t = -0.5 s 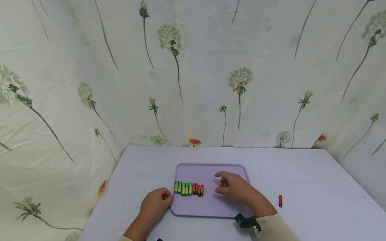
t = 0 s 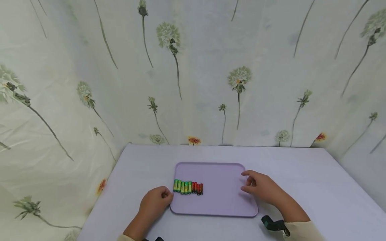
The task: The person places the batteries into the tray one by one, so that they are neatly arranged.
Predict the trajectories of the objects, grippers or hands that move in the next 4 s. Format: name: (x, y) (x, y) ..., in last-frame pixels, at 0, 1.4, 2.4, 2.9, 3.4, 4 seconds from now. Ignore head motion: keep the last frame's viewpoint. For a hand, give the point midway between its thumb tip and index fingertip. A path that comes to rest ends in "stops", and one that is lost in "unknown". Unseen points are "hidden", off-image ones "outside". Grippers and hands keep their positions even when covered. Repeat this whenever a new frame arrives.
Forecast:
small red and black battery: (279, 199) (279, 199) (279, 197) (262, 187) (236, 178) (212, 180)
right hand: (246, 179) (280, 196) (279, 195) (264, 186) (240, 177) (217, 180)

